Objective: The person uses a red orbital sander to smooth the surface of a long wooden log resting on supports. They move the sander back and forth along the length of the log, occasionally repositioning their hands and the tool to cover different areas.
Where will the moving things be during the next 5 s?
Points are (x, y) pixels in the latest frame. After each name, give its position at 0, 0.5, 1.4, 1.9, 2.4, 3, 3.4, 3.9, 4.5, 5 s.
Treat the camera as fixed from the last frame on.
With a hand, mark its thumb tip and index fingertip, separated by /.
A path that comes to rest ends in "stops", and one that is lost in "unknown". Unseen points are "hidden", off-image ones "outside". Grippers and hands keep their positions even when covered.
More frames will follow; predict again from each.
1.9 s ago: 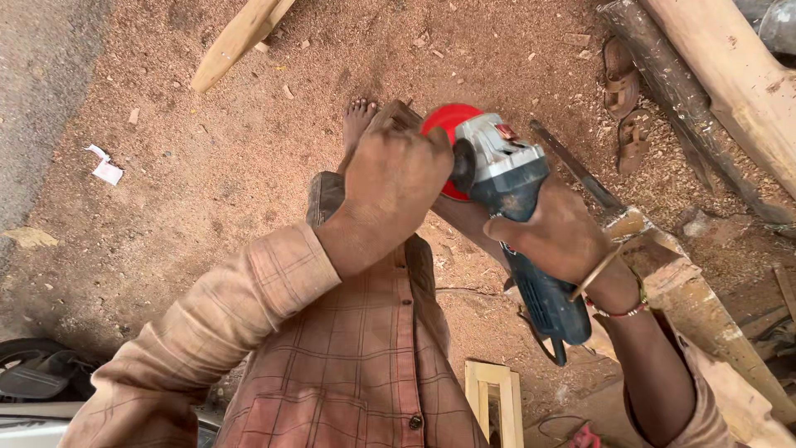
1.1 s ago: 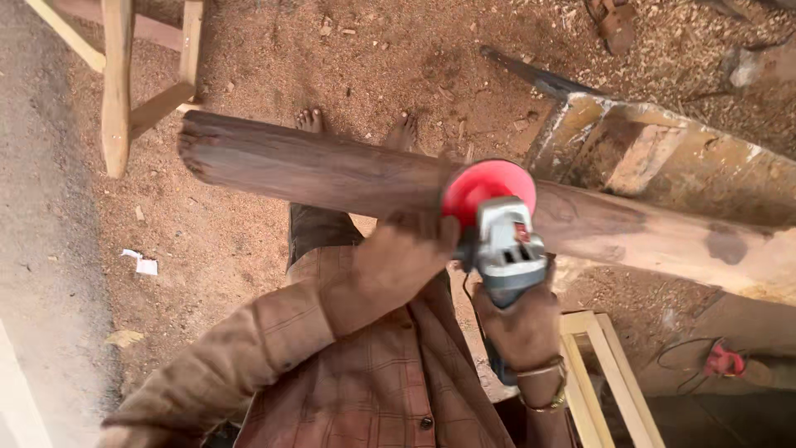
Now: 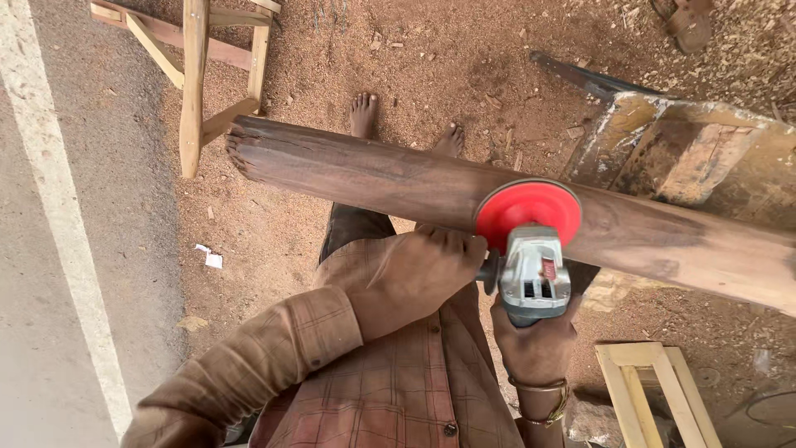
power sander with red disc: (534, 274) (349, 205) (400, 168) (477, 226) (714, 264) (717, 274) (765, 257) (760, 244) (685, 215) (712, 186)
long two-toned wooden log: (721, 255) (721, 255) (721, 255) (721, 255) (746, 170) (724, 150) (722, 142) (774, 159) outside outside
left hand: (463, 260)/(461, 253) (309, 250)/(263, 238) (320, 169)/(311, 161) (337, 205)/(333, 169) (292, 140)/(319, 99) (288, 142)/(322, 101) (267, 123)/(296, 105) (311, 127)/(317, 127) (604, 194)/(644, 119) (665, 169)/(695, 146)
right hand: (499, 297)/(556, 284) (362, 269)/(393, 240) (385, 229)/(423, 208) (447, 256)/(505, 242) (652, 267)/(690, 269) (662, 282)/(708, 290) (706, 275)/(749, 282) (691, 250)/(719, 253) (640, 228)/(679, 237) (659, 199)/(695, 202)

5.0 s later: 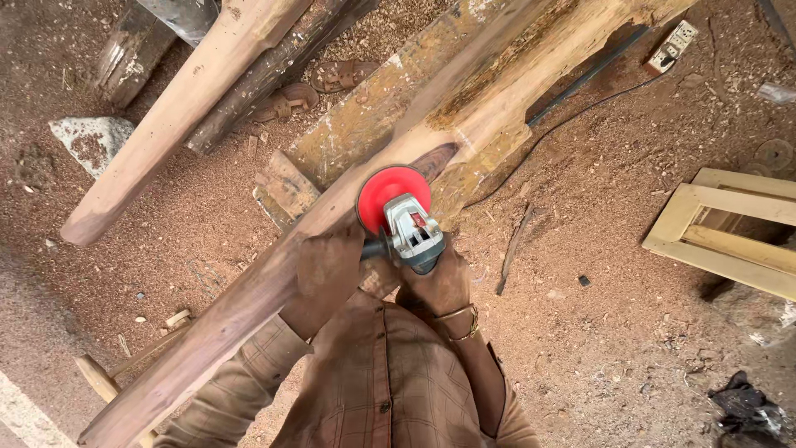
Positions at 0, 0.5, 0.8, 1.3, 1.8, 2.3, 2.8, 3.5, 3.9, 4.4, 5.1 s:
power sander with red disc: (412, 230) (417, 198) (419, 186) (421, 187) (433, 180) (431, 182) (437, 186) (452, 198) (441, 198) (422, 183) (401, 161)
left hand: (360, 265)/(354, 245) (359, 224)/(359, 207) (363, 219)/(358, 203) (365, 213)/(366, 199) (372, 209)/(375, 194) (374, 207)/(374, 189) (377, 210)/(382, 200) (397, 197)/(402, 194) (384, 207)/(390, 203) (368, 201)/(372, 194) (370, 198)/(349, 182)
right hand: (401, 263)/(434, 233) (410, 230)/(440, 194) (412, 223)/(440, 193) (411, 224)/(439, 192) (416, 218)/(445, 188) (415, 215)/(444, 192) (417, 226)/(447, 199) (429, 217)/(466, 185) (426, 235)/(455, 200) (406, 227)/(440, 199) (387, 210)/(424, 181)

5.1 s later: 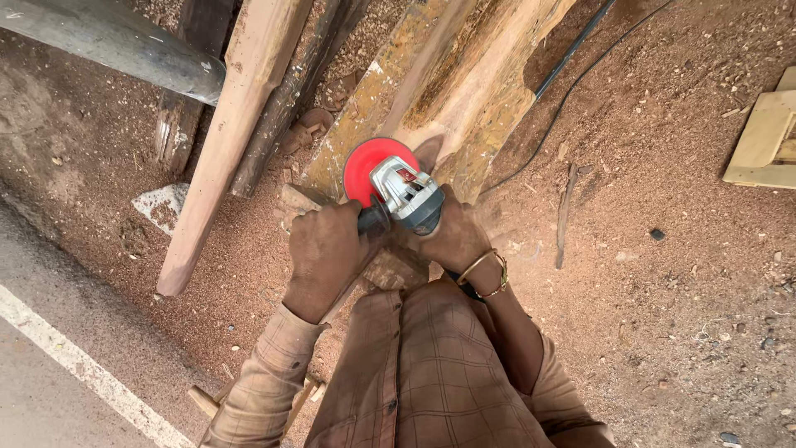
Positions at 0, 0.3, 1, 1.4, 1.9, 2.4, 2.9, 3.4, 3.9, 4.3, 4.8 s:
power sander with red disc: (403, 190) (434, 191) (421, 199) (438, 222) (467, 235) (481, 224) (463, 246) (519, 173) (546, 65) (477, 116) (401, 227)
left hand: (377, 233)/(355, 223) (383, 223)/(380, 211) (372, 241)/(369, 223) (382, 245)/(387, 231) (413, 243)/(417, 244) (425, 236)/(426, 240) (414, 278)/(409, 261) (466, 219)/(459, 205) (484, 118)/(479, 114) (431, 181)/(419, 163) (376, 268)/(368, 259)
right hand: (399, 240)/(434, 202) (424, 232)/(464, 190) (422, 242)/(458, 205) (432, 255)/(465, 224) (451, 271)/(483, 235) (453, 261)/(487, 230) (459, 271)/(484, 243) (512, 209)/(548, 168) (534, 115)/(561, 63) (486, 159)/(514, 118) (410, 248)/(434, 219)

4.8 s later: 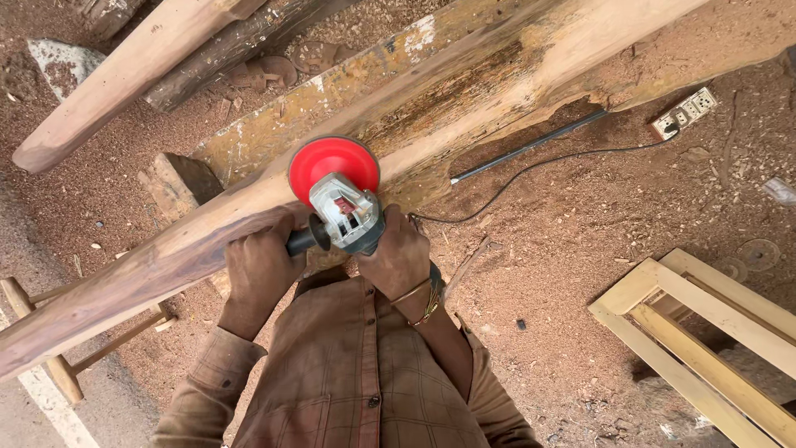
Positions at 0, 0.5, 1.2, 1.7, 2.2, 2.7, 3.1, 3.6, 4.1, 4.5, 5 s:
power sander with red disc: (345, 213) (463, 159) (515, 123) (384, 241) (547, 190) (501, 200) (296, 285) (390, 271) (508, 295) (514, 300) (484, 270)
long two-toned wooden log: (243, 218) (243, 218) (243, 218) (243, 218) (243, 218) (243, 218) (243, 218) (243, 218) (262, 257) (334, 220) (374, 209)
left hand: (299, 243)/(294, 231) (413, 192)/(394, 177) (438, 137)/(442, 129) (340, 262)/(342, 238) (488, 212)/(475, 192) (435, 204)/(434, 191) (274, 321)/(256, 317) (159, 366)/(193, 334) (134, 337)/(156, 299) (134, 319)/(164, 301) (152, 316)/(197, 307)
right hand: (346, 238)/(383, 220) (445, 201)/(488, 181) (489, 162)/(537, 134) (386, 253)/(420, 244) (518, 221)/(558, 201) (473, 233)/(512, 209) (317, 305)/(332, 277) (376, 306)/(408, 275) (463, 302)/(495, 291) (469, 308)/(500, 300) (446, 296)/(480, 284)

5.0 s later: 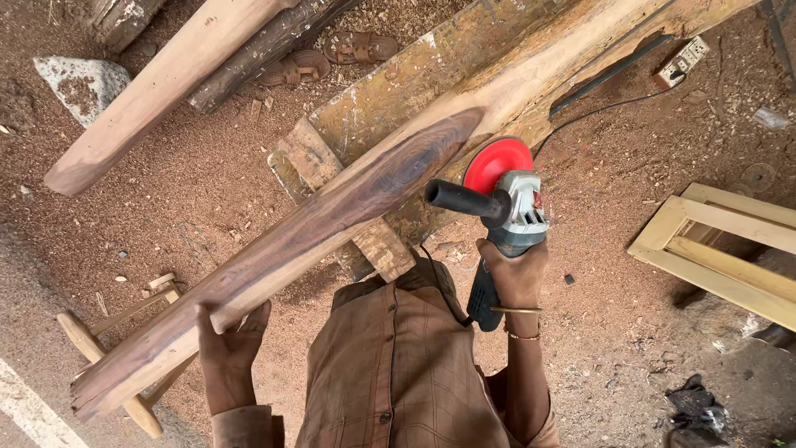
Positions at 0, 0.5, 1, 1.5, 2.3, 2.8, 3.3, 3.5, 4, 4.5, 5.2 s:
power sander with red disc: (516, 210) (464, 201) (467, 216) (459, 203) (439, 227) (464, 214) (467, 212) (451, 215) (398, 236) (440, 206) (361, 272)
long two-toned wooden log: (404, 162) (465, 144) stops
left hand: (194, 306)/(233, 296) (388, 237)/(388, 192) (397, 218)/(406, 200) (397, 205)/(399, 199) (380, 240)/(381, 229) (408, 218)/(410, 220) (410, 224)/(417, 217) (404, 238)/(409, 224) (348, 253)/(350, 248) (382, 229)/(382, 215) (330, 307)/(315, 291)
right hand: (482, 241)/(512, 226) (447, 239)/(482, 215) (443, 250)/(483, 230) (435, 237)/(477, 222) (433, 268)/(468, 242) (442, 248)/(469, 220) (433, 246)/(468, 216) (423, 248)/(452, 215) (389, 267)/(412, 230) (425, 238)/(467, 209) (362, 297)/(391, 264)

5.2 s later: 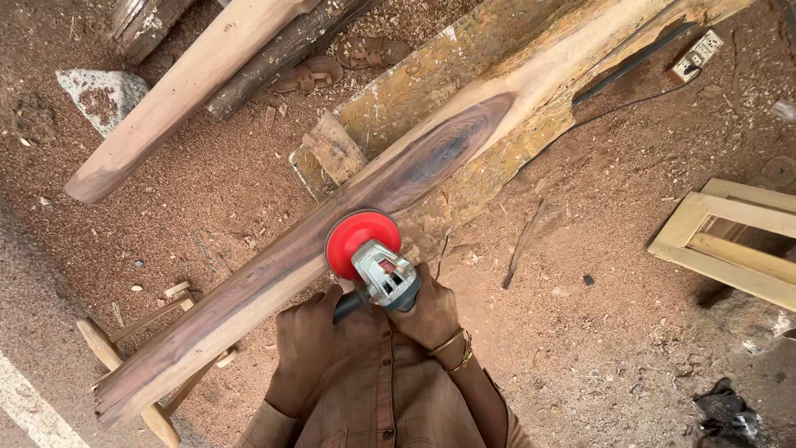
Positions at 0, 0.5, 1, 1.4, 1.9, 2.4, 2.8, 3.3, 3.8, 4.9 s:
power sander with red disc: (384, 274) (466, 208) (452, 217) (422, 236) (264, 353) (227, 400) (498, 260) (316, 293) (221, 352) (216, 335)
left hand: (356, 309)/(341, 293) (404, 226)/(403, 214) (402, 251)/(392, 228) (381, 286)/(369, 267) (253, 403)/(245, 401) (223, 436)/(219, 447) (450, 262)/(449, 265) (286, 324)/(284, 321) (216, 385)/(212, 392) (203, 368)/(193, 368)
right hand: (386, 298)/(413, 265) (468, 248)/(503, 219) (463, 253)/(494, 219) (440, 274)/(462, 235) (291, 380)/(287, 337) (256, 423)/(239, 383) (495, 303)/(534, 256) (331, 332)/(349, 282) (259, 377)/(236, 333) (257, 359)/(246, 322)

